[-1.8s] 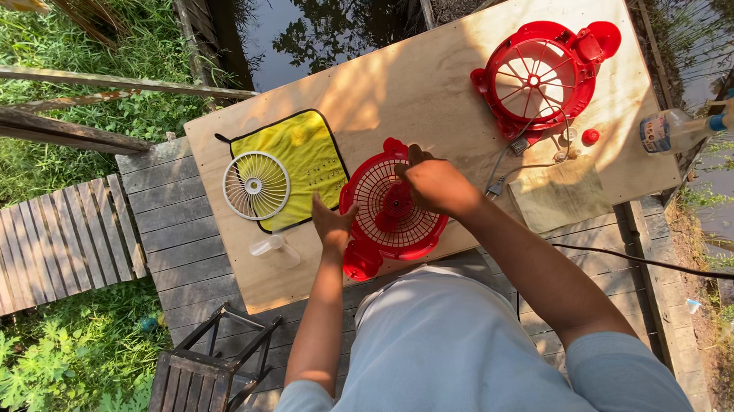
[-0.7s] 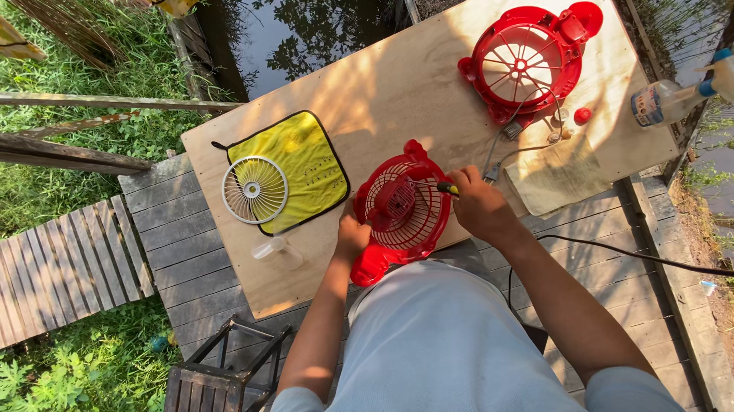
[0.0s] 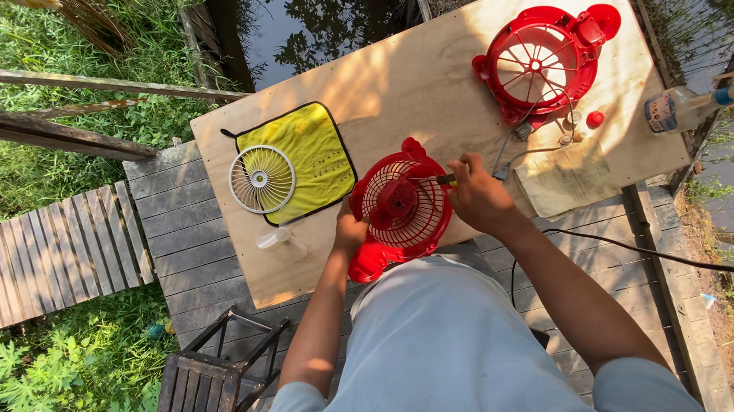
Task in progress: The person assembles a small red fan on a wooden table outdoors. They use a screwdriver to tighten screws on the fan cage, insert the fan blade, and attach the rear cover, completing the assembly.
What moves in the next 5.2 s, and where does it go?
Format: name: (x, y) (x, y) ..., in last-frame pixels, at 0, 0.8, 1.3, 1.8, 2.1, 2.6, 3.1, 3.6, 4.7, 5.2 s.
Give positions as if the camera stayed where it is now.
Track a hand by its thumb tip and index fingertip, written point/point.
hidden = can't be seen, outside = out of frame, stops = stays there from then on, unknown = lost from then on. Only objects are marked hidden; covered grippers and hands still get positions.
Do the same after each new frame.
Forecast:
right hand: (446, 193)/(453, 165) (447, 192)/(450, 176) (445, 187)/(454, 169) (446, 192)/(451, 181) (458, 194)/(461, 184) (473, 188)/(475, 185) (452, 192)/(463, 189) (462, 188)/(461, 183) (463, 193)/(459, 172) (456, 189)/(465, 187)

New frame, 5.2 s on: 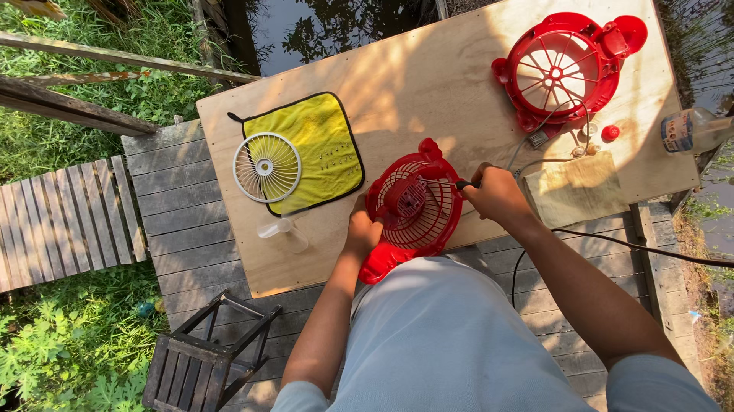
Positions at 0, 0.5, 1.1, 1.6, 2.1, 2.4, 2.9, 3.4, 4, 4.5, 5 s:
red fan cage with motor housing: (414, 206) (417, 206) (413, 205) (411, 207) (395, 201) (395, 201) (395, 201) (395, 201) (395, 201) (395, 201) (401, 204)
yellow and black screwdriver: (458, 184) (460, 185) (455, 184) (456, 182) (414, 161) (406, 159) (436, 162) (498, 194) (507, 203) (485, 203) (471, 197)
left hand: (384, 213)/(377, 188) (383, 213)/(376, 186) (380, 213)/(374, 192) (378, 210)/(370, 197) (354, 176)/(352, 173) (351, 176)/(350, 173) (342, 170)/(341, 164) (417, 178)/(419, 178) (419, 178)/(419, 180) (402, 172)/(401, 158) (366, 210)/(357, 185)
right hand: (465, 191)/(474, 189) (473, 202)/(467, 195) (459, 198)/(456, 186) (458, 192)/(462, 176) (432, 181)/(431, 182) (412, 176)/(413, 171) (442, 172)/(449, 157) (516, 205)/(526, 197) (523, 217)/(533, 210) (499, 216)/(510, 203) (483, 208)/(489, 196)

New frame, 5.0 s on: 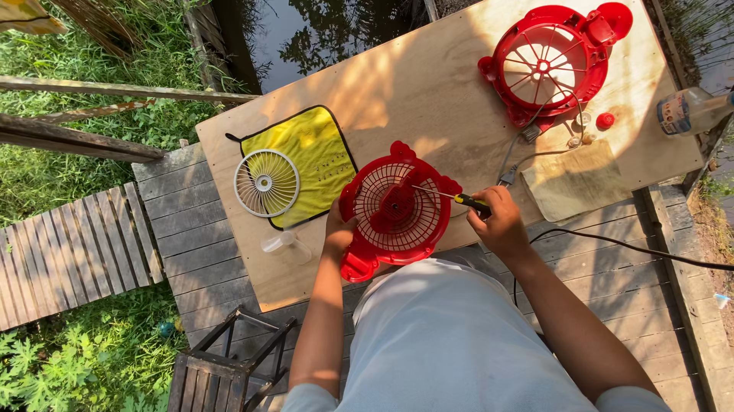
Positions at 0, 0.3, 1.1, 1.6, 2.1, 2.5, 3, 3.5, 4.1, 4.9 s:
left hand: (360, 218)/(350, 194) (358, 217)/(347, 194) (370, 219)/(362, 195) stops
right hand: (471, 209)/(476, 196) (471, 209)/(475, 196) (452, 201)/(458, 183) (471, 208)/(472, 196) (470, 198)/(482, 192) (468, 196)/(477, 192) (465, 190)/(470, 188) (470, 202)/(468, 194) (463, 199)/(475, 197) (461, 199)/(461, 170)

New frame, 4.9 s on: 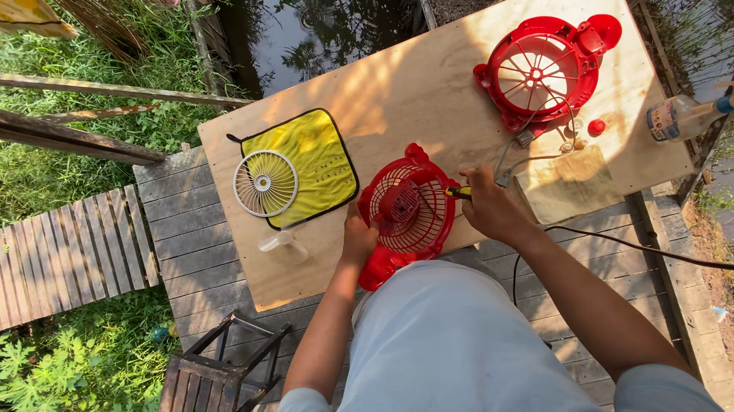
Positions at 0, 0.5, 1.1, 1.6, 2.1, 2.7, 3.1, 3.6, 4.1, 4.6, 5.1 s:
right hand: (464, 201)/(464, 172) (458, 193)/(472, 184) (465, 203)/(464, 183) (467, 203)/(469, 180) (466, 204)/(468, 191) (468, 203)/(457, 189) (472, 202)/(459, 190) (471, 203)/(462, 193) (474, 202)/(461, 192) (466, 211)/(468, 208) (457, 205)/(452, 191)

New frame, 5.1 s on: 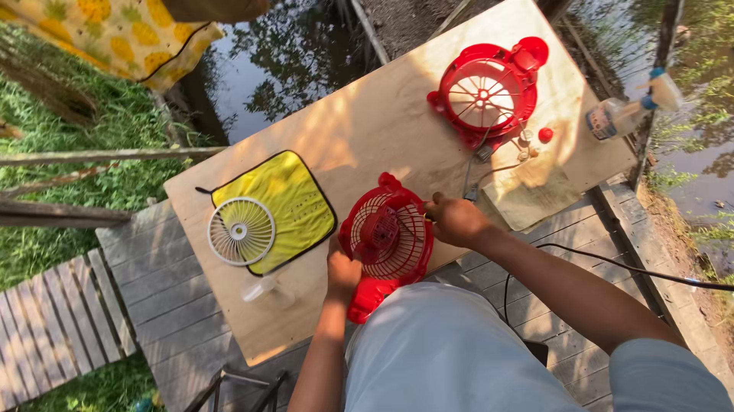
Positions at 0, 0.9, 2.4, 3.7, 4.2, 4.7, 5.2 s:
red fan cage with motor housing: (387, 239) (397, 227) (397, 217) stops
yellow and black screwdriver: (427, 209) (444, 215) (416, 246) (446, 256) (422, 251) (407, 242) (399, 240)
left hand: (361, 245)/(348, 228) (363, 242)/(352, 229) (336, 226)/(336, 226) (386, 235)/(390, 232) (365, 233)/(394, 231) stops
right hand: (432, 226)/(425, 214) (461, 229)/(453, 215) (433, 259)/(423, 239) (465, 276)/(452, 253) (437, 272)/(427, 249) (419, 260)/(411, 243) (411, 256)/(405, 244)

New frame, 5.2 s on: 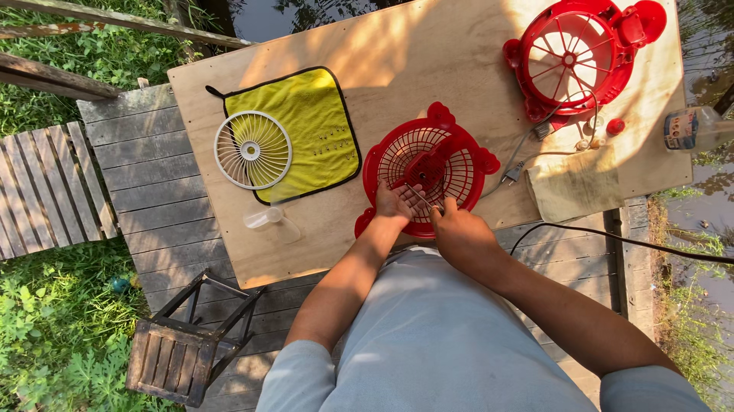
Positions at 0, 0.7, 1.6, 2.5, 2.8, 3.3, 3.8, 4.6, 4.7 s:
red fan cage with motor housing: (423, 176) (426, 181) (464, 189) (467, 181) (471, 181) (471, 182) (466, 178) (465, 178) (458, 178)
yellow and black screwdriver: (432, 207) (434, 207) (514, 220) (522, 202) (509, 197) (514, 198) (511, 191) (523, 188) (513, 189)
left hand: (379, 180)/(412, 184) (383, 191)/(376, 163) (431, 204)/(441, 182) (430, 203)/(429, 173) (435, 208)/(432, 173) (437, 205)/(433, 169) (432, 203)/(423, 165) (433, 205)/(424, 166) (428, 203)/(418, 176)
right hand: (442, 228)/(438, 213) (448, 228)/(444, 217) (525, 238)/(527, 221) (539, 214)/(536, 198) (530, 194)/(524, 202) (533, 206)/(534, 187) (528, 202)/(526, 183) (539, 195)/(543, 167) (529, 197)/(535, 173)

